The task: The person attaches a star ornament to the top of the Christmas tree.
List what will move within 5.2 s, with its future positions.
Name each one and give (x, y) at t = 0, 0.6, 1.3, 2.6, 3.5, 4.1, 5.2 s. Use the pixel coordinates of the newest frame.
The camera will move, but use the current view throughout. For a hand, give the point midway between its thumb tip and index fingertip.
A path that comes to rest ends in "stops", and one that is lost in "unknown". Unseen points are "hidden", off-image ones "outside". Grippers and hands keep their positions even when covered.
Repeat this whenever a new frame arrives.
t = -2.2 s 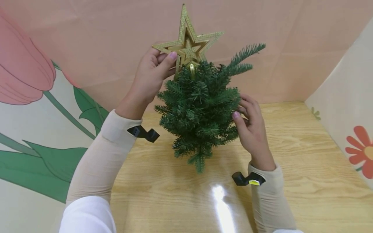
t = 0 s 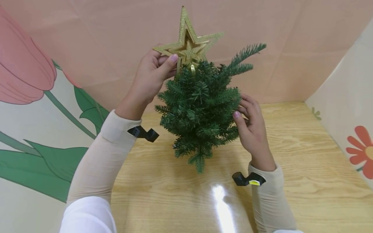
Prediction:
left hand: (184, 53) (185, 58) (187, 59) (187, 59) (183, 60) stops

